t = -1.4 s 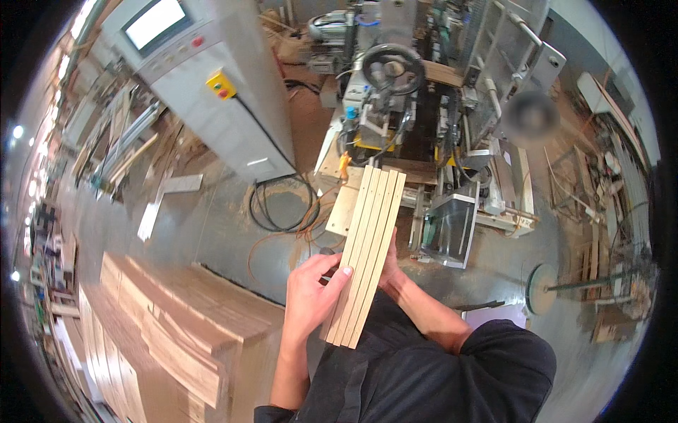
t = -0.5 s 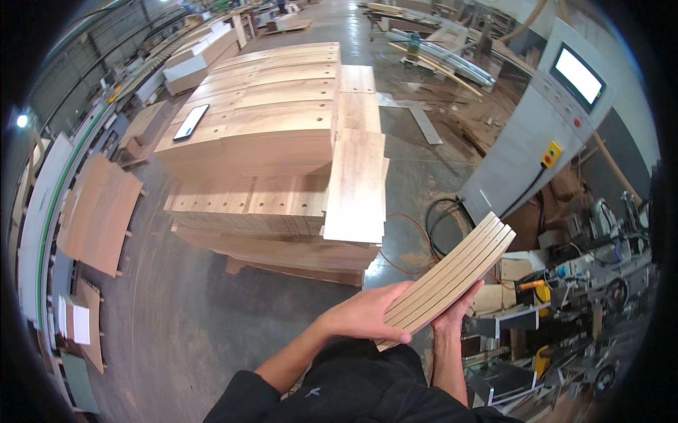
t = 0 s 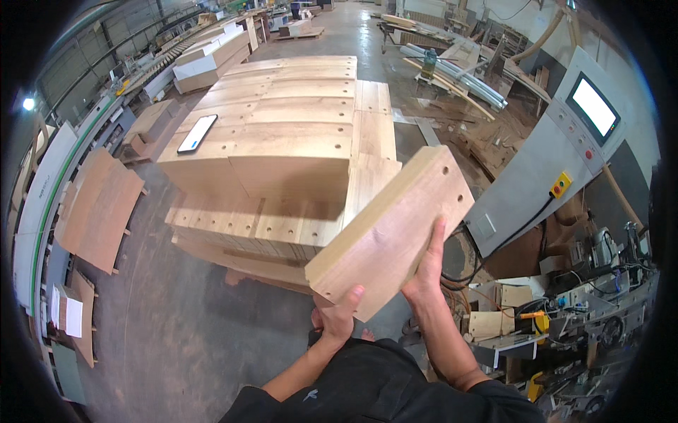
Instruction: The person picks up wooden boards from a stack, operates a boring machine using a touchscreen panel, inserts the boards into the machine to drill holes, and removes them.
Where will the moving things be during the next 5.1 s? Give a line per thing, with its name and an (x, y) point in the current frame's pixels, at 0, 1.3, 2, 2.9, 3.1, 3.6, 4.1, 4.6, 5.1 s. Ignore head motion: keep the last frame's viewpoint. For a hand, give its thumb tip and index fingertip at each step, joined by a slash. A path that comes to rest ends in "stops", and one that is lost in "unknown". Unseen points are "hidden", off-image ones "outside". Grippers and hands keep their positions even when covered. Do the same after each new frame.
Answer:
bundle of light wooden boards: (390, 231) (271, 101) hidden (447, 140) (447, 140) hidden hidden hidden hidden
left hand: (360, 289)/(342, 265) (232, 110)/(240, 115) (282, 146)/(290, 111) (576, 245)/(577, 218) (585, 202)/(582, 178) (585, 136)/(585, 124) (587, 131)/(585, 119) (578, 121)/(577, 111) (583, 125)/(582, 115)
right hand: (446, 221)/(412, 212) (392, 165)/(393, 162) (491, 338)/(488, 337) (494, 417)/(494, 419) (481, 413)/(478, 415) (494, 352)/(493, 366) (470, 349)/(473, 359) (479, 341)/(478, 355) (481, 351)/(476, 358)

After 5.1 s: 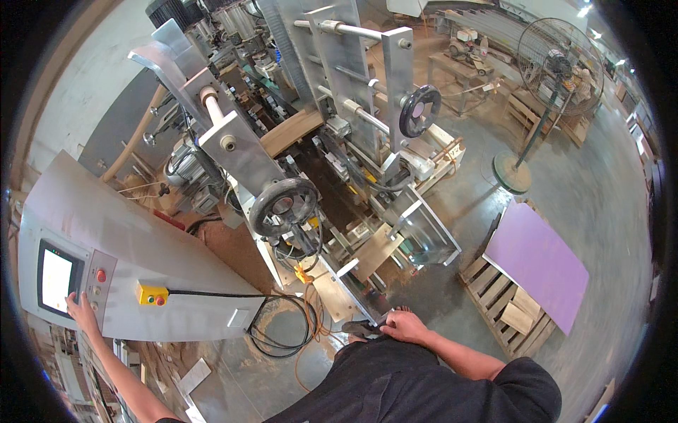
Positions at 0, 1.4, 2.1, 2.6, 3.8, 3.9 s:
right hand: (383, 329)/(392, 326) (383, 324)/(390, 324) (388, 317)/(395, 317) (388, 316)/(395, 316) (386, 321)/(392, 323) (385, 321)/(390, 323)

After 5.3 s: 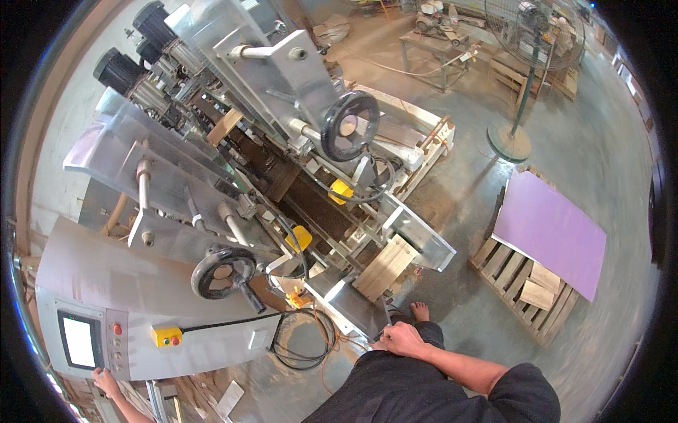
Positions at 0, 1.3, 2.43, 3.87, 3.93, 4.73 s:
left hand: (105, 368)/(99, 366) (125, 373)/(116, 367) (330, 376)/(332, 373) (365, 329)/(355, 325) (364, 326)/(353, 322) (363, 335)/(340, 326)
right hand: (384, 338)/(390, 337) (387, 346)/(387, 340) (387, 344)/(392, 339) (429, 232)/(433, 229) (426, 229)/(429, 226) (427, 231)/(427, 225)

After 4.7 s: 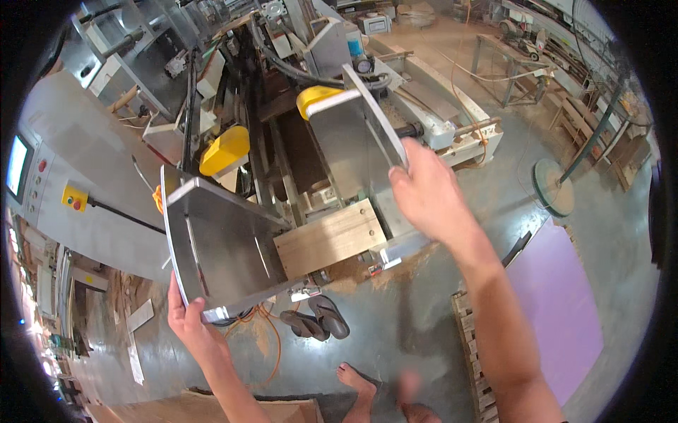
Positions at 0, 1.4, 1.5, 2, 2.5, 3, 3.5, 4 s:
left hand: (200, 302)/(179, 266) (209, 304)/(188, 268) (211, 303)/(190, 266) (215, 305)/(192, 268) (219, 305)/(198, 267) (233, 309)/(215, 270) (245, 310)/(229, 280) (160, 263)/(157, 254)
right hand: (399, 171)/(406, 166) (404, 164)/(414, 174) (404, 155)/(414, 174) (410, 147)/(421, 178) (412, 144)/(425, 176) (418, 156)/(436, 189) (414, 170)/(429, 196) (420, 168)/(427, 181)

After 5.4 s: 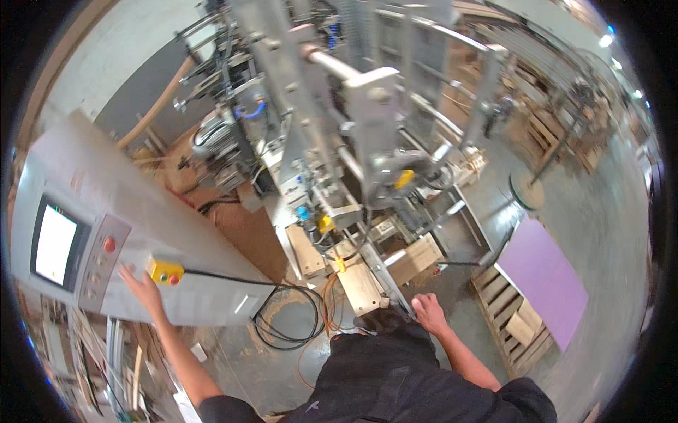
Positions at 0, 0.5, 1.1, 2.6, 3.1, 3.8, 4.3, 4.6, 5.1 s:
left hand: (141, 273)/(122, 264) (314, 332)/(312, 329) (375, 302)/(376, 299) (389, 296)/(382, 291) stops
right hand: (416, 303)/(418, 299) (420, 308)/(426, 294) (482, 240)/(480, 240) (480, 240)/(475, 244) stops

